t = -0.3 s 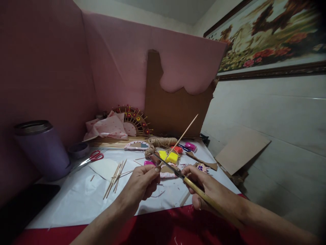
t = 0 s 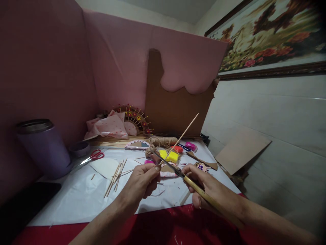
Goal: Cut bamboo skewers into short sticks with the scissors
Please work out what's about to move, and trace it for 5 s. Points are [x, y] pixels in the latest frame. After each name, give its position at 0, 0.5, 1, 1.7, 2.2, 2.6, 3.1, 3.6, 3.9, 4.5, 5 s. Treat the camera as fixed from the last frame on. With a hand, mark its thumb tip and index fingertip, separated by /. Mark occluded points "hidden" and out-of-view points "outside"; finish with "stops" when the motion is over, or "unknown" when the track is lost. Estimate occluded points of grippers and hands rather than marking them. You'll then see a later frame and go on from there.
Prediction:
gold-handled scissors: [191, 183] [191, 184] [190, 184] [190, 188] [189, 188] [187, 191] [188, 190] [190, 191] [188, 192] stops
long bamboo skewer: [174, 146] [174, 147] [174, 147] [178, 147] [179, 147] [174, 147] [182, 151] [178, 144] [181, 148] [177, 147] [173, 142]
left hand: [161, 165]/[156, 181] [161, 165]/[156, 179] [161, 165]/[157, 180] [163, 166]/[156, 180] [161, 166]/[157, 177] [161, 179]/[152, 181] [161, 172]/[159, 178] [162, 173]/[152, 181] [159, 169]/[157, 178] [159, 169]/[156, 175] [160, 175]/[149, 181]
right hand: [187, 200]/[184, 182] [184, 201]/[182, 181] [182, 200]/[178, 178] [184, 204]/[177, 182] [184, 202]/[181, 185] [183, 211]/[182, 189] [184, 207]/[184, 188] [184, 211]/[183, 188] [183, 210]/[182, 190] [183, 209]/[183, 189] [181, 222]/[182, 191]

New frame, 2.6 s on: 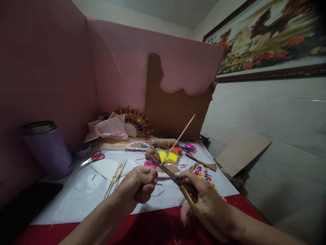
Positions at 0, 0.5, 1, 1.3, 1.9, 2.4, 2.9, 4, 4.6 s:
gold-handled scissors: [184, 191] [186, 190] [188, 191] [186, 192] [186, 191] [185, 192] [181, 193] [157, 199] [157, 199]
long bamboo skewer: [172, 148] [180, 152] [176, 145] [179, 149] [176, 148] [172, 143] [127, 123] [182, 156] [184, 159]
left hand: [159, 179]/[151, 181] [160, 172]/[158, 178] [161, 173]/[151, 180] [158, 170]/[156, 178] [158, 169]/[155, 175] [158, 175]/[148, 181] [132, 146]/[129, 153] [156, 170]/[156, 172] [156, 171]/[156, 173]
right hand: [181, 210]/[180, 188] [182, 206]/[182, 188] [182, 210]/[181, 187] [181, 210]/[180, 190] [181, 209]/[181, 188] [179, 220]/[180, 191] [176, 200]/[176, 188] [164, 167]/[161, 158] [165, 166]/[163, 164]

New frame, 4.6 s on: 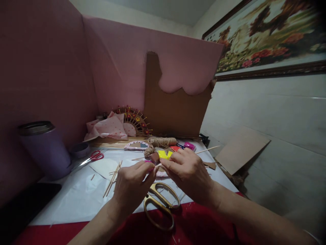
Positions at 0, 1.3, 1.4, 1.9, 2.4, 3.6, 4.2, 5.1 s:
long bamboo skewer: [182, 158] [177, 159] [173, 159] [168, 157] [174, 154] [174, 159] [163, 178] [171, 181]
short bamboo stick: hidden [146, 173] [142, 180] [145, 180] [141, 163] [149, 168] [158, 186] [153, 192]
left hand: [155, 170]/[154, 173] [154, 161]/[151, 171] [154, 161]/[151, 171] [147, 155]/[147, 160] [143, 155]/[142, 156] [151, 159]/[150, 165] [165, 173]/[165, 179] [165, 175]/[162, 185]
right hand: [164, 165]/[162, 163] [168, 161]/[167, 168] [168, 164]/[165, 169] [167, 184]/[161, 181] [172, 175]/[168, 170] [176, 179]/[169, 179] [170, 202]/[164, 207] [170, 172]/[172, 182]

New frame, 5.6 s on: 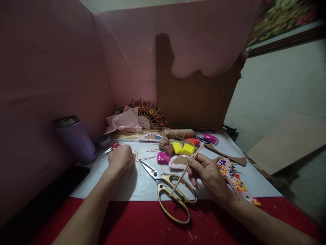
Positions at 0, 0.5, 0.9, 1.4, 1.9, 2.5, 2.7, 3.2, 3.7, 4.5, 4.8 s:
long bamboo skewer: [186, 169] [186, 169] [186, 170] [187, 170] [186, 170] [192, 165] [176, 137] [153, 148] [153, 148] [166, 154] [162, 150]
left hand: [131, 156]/[131, 157] [139, 160]/[135, 160] [146, 171]/[141, 172] [133, 154]/[128, 157] [121, 154]/[119, 154] [200, 179]/[197, 186] [182, 152]/[180, 156] [159, 148]/[156, 150] [158, 151]/[156, 152] [174, 156]/[173, 163] [171, 154]/[173, 161]
right hand: [187, 158]/[190, 167] [187, 159]/[190, 167] [187, 159]/[190, 167] [186, 160]/[190, 169] [187, 160]/[189, 168] [190, 156]/[194, 166] [193, 157]/[189, 161] [190, 159]/[188, 167] [190, 161]/[189, 169] [179, 182]/[179, 185] [180, 180]/[178, 182]

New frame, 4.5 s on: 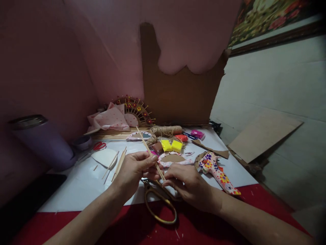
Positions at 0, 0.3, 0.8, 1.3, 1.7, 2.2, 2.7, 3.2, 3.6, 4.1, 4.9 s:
gold-handled scissors: [156, 193] [156, 193] [156, 193] [156, 193] [156, 193] [154, 189] [153, 190] [194, 167] [190, 173] [190, 172] [187, 174]
long bamboo skewer: [151, 154] [148, 151] [151, 153] [153, 159] [146, 153] [136, 147] [132, 149] [134, 155] [144, 164] [141, 175] [142, 171]
left hand: [159, 156]/[158, 163] [156, 154]/[158, 161] [160, 157]/[163, 164] [158, 153]/[164, 158] [148, 146]/[152, 150] [137, 139]/[141, 142] [135, 139]/[138, 143] [139, 143]/[141, 151] [151, 159]/[148, 171] [152, 162]/[153, 171] [151, 164]/[153, 172]
right hand: [165, 183]/[165, 185] [166, 180]/[165, 183] [162, 182]/[171, 195] [161, 190]/[167, 202] [160, 187]/[166, 200] [161, 199]/[162, 196] [165, 204]/[159, 186] [184, 176]/[190, 165] [179, 188]/[184, 170] [176, 187]/[179, 169] [176, 189]/[178, 171]

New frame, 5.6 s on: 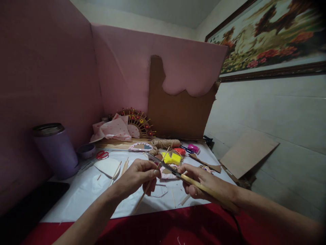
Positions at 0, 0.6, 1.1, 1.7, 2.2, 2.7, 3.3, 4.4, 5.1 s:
gold-handled scissors: [192, 182] [191, 184] [188, 185] [182, 185] [183, 185] [181, 186] [184, 187] [187, 190] [183, 191]
long bamboo skewer: [152, 180] [154, 176] [149, 177] [150, 166] [151, 169] [149, 167] [152, 167] [155, 169] [147, 167]
left hand: [162, 172]/[162, 180] [161, 172]/[162, 178] [158, 168]/[156, 178] [153, 164]/[155, 170] [158, 161]/[152, 173] [151, 165]/[151, 174] [154, 167]/[157, 167] [159, 165]/[157, 174] [157, 162]/[151, 172]
right hand: [187, 191]/[181, 181] [178, 193]/[180, 180] [178, 202]/[182, 182] [169, 191]/[176, 181] [176, 195]/[177, 182] [172, 198]/[178, 185] [176, 196]/[180, 185] [178, 203]/[183, 188] [173, 203]/[178, 189]

